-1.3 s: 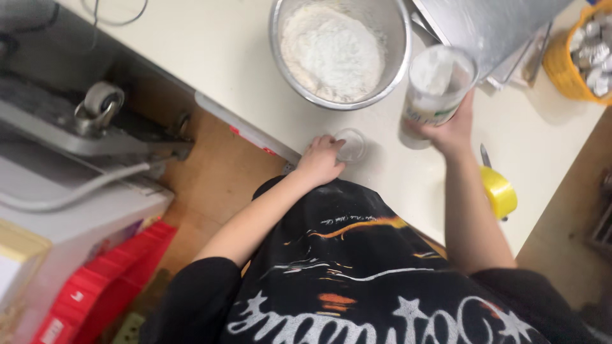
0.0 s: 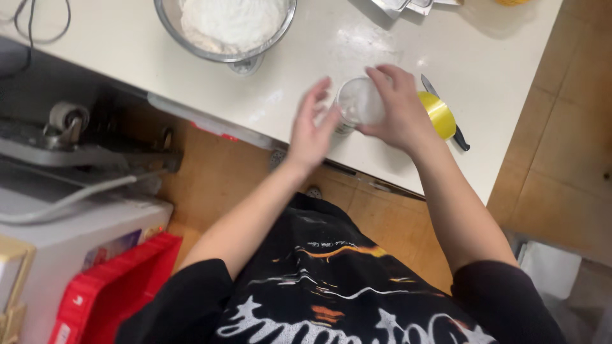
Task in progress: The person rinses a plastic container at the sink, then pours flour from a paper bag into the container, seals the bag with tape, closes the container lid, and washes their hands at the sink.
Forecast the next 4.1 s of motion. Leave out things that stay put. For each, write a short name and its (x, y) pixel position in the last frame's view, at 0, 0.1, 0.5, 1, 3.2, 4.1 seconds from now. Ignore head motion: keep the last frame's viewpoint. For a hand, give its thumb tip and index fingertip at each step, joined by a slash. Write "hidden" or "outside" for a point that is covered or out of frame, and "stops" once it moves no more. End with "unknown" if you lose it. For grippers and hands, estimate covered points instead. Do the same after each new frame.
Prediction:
clear plastic container with label: (354, 109) (348, 108) (347, 115) (345, 161) hidden hidden
round translucent plastic lid: (361, 101) (358, 98) (357, 108) (359, 170) hidden hidden
left hand: (341, 112)/(332, 84) (332, 96)/(325, 80) (344, 97)/(345, 93) (324, 132)/(329, 126) unknown
right hand: (357, 132)/(366, 73) (352, 130)/(353, 73) (339, 129)/(342, 80) (344, 186)/(361, 147) (526, 306)/(520, 301) outside

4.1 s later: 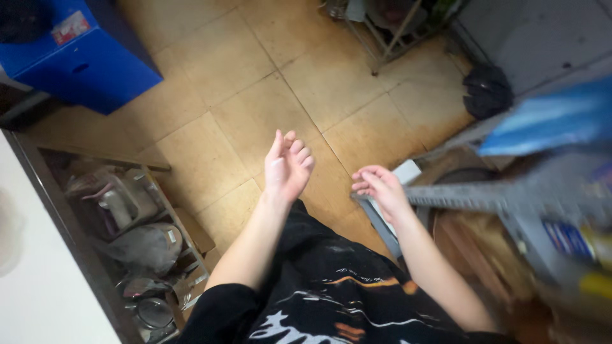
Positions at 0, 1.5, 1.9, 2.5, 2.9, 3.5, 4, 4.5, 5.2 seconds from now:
left hand: (276, 132)/(289, 136) outside outside outside outside outside outside outside outside
right hand: (366, 171)/(360, 170) outside outside outside outside outside outside outside outside

